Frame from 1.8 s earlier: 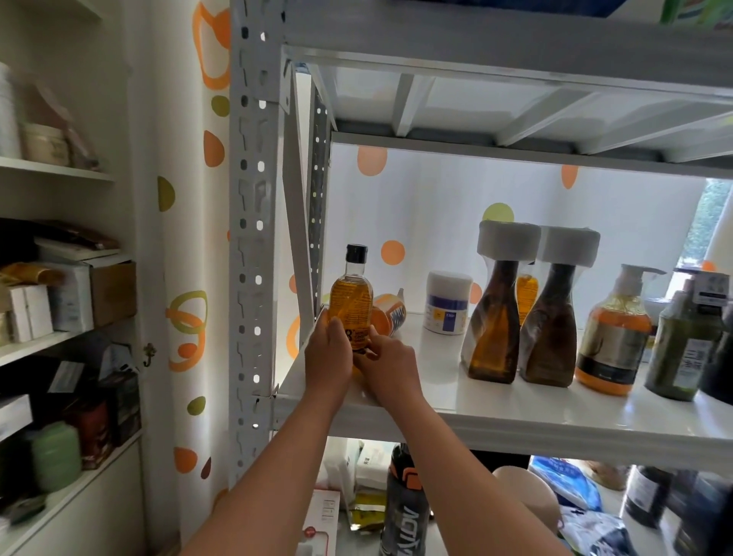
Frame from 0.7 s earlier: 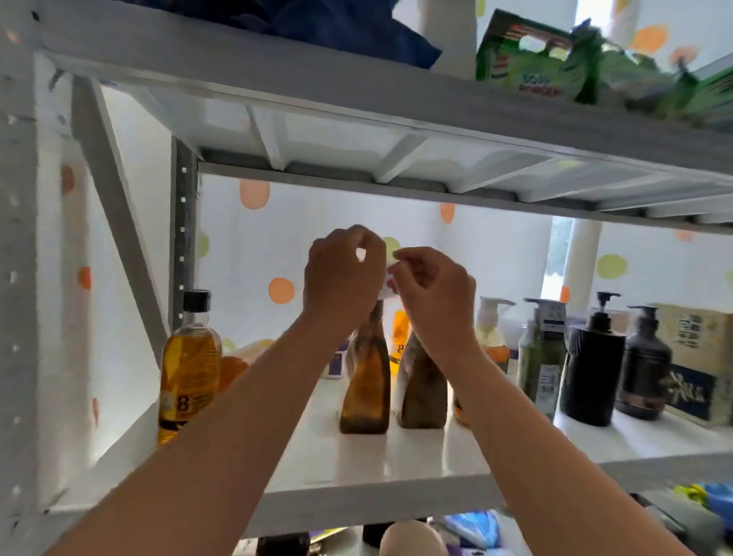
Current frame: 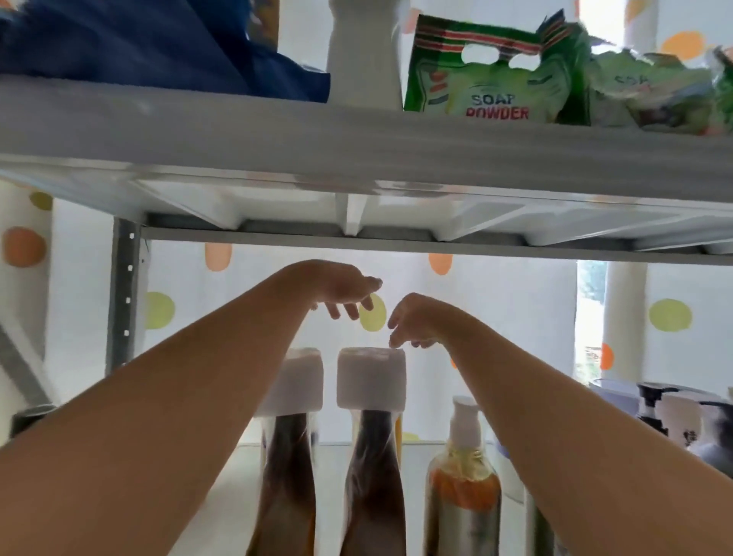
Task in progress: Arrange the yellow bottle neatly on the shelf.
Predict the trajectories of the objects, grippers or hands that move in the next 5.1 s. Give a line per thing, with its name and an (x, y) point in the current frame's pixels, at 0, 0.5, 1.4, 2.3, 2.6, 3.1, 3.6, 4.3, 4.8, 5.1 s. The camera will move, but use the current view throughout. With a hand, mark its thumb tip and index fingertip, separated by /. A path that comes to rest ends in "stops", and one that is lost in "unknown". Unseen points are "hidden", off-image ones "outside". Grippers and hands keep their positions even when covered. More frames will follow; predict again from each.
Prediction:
yellow bottle with black cap: (32, 422) (32, 422) (32, 422) (32, 422) (32, 422) (32, 422) (32, 422) (35, 520) (91, 513) (76, 510)
yellow bottle with black cap: (399, 433) (397, 394) (393, 304) (130, 372) (148, 501) (162, 542) (165, 528) (173, 517) (189, 515) (188, 514)
left hand: (382, 281)/(369, 311) (380, 330)/(373, 342) (396, 317)/(387, 268) (175, 379)/(156, 317) (178, 494)/(172, 413) (173, 530)/(167, 463) outside/(168, 510) outside outside/(56, 522) outside/(34, 519)
right hand: (392, 344)/(395, 328) (376, 357)/(382, 356) (412, 297)/(408, 284) (150, 352)/(156, 315) (147, 434)/(150, 404) (162, 450)/(168, 408) outside/(191, 468) outside/(180, 531) outside/(195, 543) outside/(197, 541)

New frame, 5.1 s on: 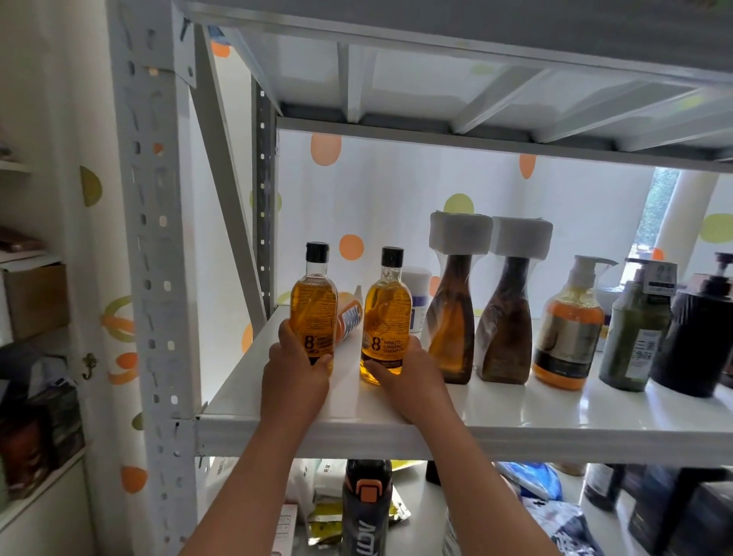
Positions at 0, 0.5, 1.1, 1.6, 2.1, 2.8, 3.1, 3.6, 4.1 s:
yellow bottle with black cap: (314, 313) (296, 312) (286, 312) (281, 321) stops
yellow bottle with black cap: (387, 320) (371, 321) (361, 320) (361, 315) (345, 317) (343, 316) (339, 327) stops
brown spray bottle with foam-wrapped top: (452, 310) (452, 310) (452, 310) (454, 305) (435, 307) (415, 309) stops
brown spray bottle with foam-wrapped top: (510, 312) (510, 312) (510, 312) (510, 312) (510, 312) (510, 312) (515, 304) (509, 305) (482, 305)
left hand: (329, 349)/(290, 315) (308, 356)/(268, 319) (301, 352)/(249, 302) (407, 351)/(337, 303) (371, 350)/(316, 309) (372, 353)/(317, 310) (468, 336)/(446, 304) (505, 330)/(489, 323) (483, 337)/(464, 325)
right hand: (367, 357)/(392, 337) (346, 359)/(380, 340) (346, 350)/(374, 335) (426, 342)/(477, 304) (413, 348)/(450, 331) (405, 345)/(445, 318) (483, 332)/(521, 307) (494, 346)/(518, 343) (484, 346)/(493, 342)

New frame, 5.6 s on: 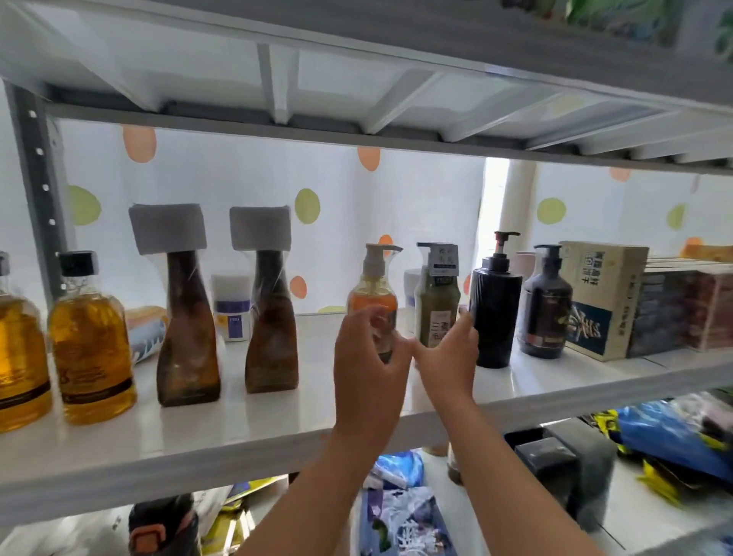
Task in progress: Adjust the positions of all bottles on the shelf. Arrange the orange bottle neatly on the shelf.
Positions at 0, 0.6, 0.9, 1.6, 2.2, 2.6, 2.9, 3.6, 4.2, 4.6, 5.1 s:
amber pump bottle with dark label: (372, 307) (372, 307) (372, 307) (372, 307) (372, 307) (372, 307) (372, 307) (371, 315) (403, 311) (401, 311) (384, 324)
green pump bottle: (438, 304) (439, 303) (436, 302) (479, 303) (479, 303) (454, 301) (465, 302) (453, 310) stops
left hand: (402, 328)/(388, 306) (443, 339)/(441, 327) (438, 337)/(432, 315) (501, 322)/(485, 317) (464, 325)/(464, 313) (442, 325)/(431, 317) (462, 322)/(456, 316) (386, 327)/(343, 303) (418, 336)/(377, 305) (413, 335)/(374, 304) (174, 368)/(181, 358)
right hand: (410, 333)/(457, 306) (442, 334)/(443, 334) (437, 338)/(459, 320) (498, 340)/(506, 325) (485, 333)/(509, 317) (440, 341)/(449, 337) (450, 338)/(461, 336) (370, 355)/(387, 322) (394, 352)/(406, 333) (394, 351)/(411, 324) (245, 371)/(290, 341)

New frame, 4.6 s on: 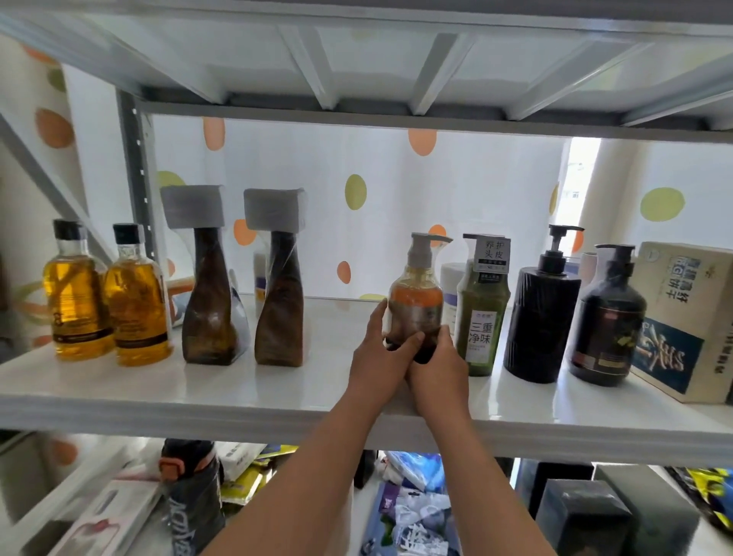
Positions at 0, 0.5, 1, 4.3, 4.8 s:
amber pump bottle with dark label: (415, 305) (399, 318) stops
left hand: (421, 332)/(387, 295) (173, 329)/(181, 321) outside/(4, 247) unknown
right hand: (402, 347)/(430, 321) (239, 342)/(284, 321) (19, 244)/(51, 223) unknown

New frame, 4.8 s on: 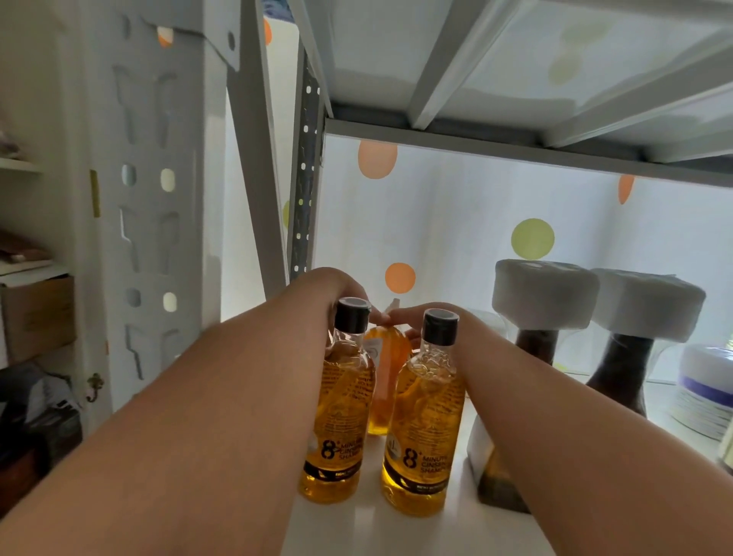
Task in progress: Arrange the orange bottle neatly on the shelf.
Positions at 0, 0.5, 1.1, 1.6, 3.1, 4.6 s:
orange pump bottle with white label: hidden (385, 373) (401, 273) (444, 216) outside (726, 469)

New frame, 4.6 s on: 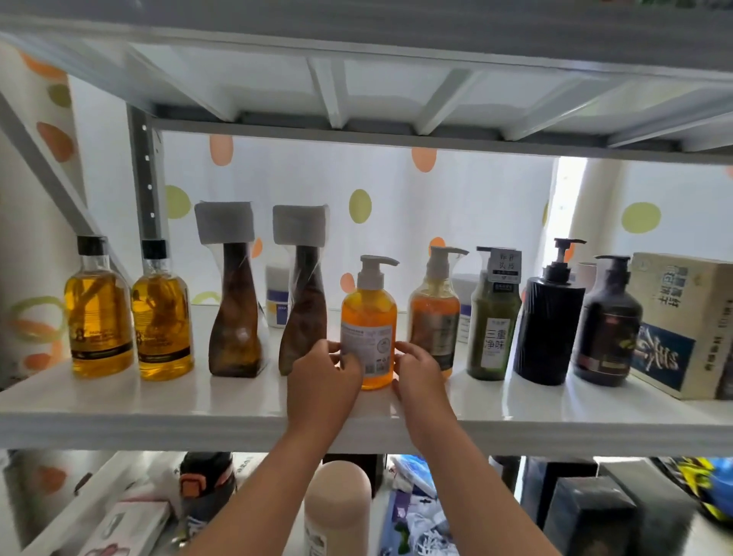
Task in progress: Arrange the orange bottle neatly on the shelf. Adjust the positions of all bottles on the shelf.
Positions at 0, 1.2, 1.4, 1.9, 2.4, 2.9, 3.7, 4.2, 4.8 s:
left hand: (348, 344)/(338, 338) (336, 347)/(338, 329) (353, 351)/(346, 325) (346, 351)/(348, 328) (346, 360)/(346, 328) (349, 382)/(364, 326) (347, 381)/(361, 334) (356, 372)/(366, 331) (424, 223)/(451, 224)
right hand: (397, 367)/(387, 343) (358, 371)/(371, 337) (359, 371)/(353, 343) (349, 361)/(376, 330) (338, 363)/(386, 326) (360, 365)/(379, 331) (366, 364)/(374, 339) (372, 361)/(374, 340) (442, 234)/(434, 231)

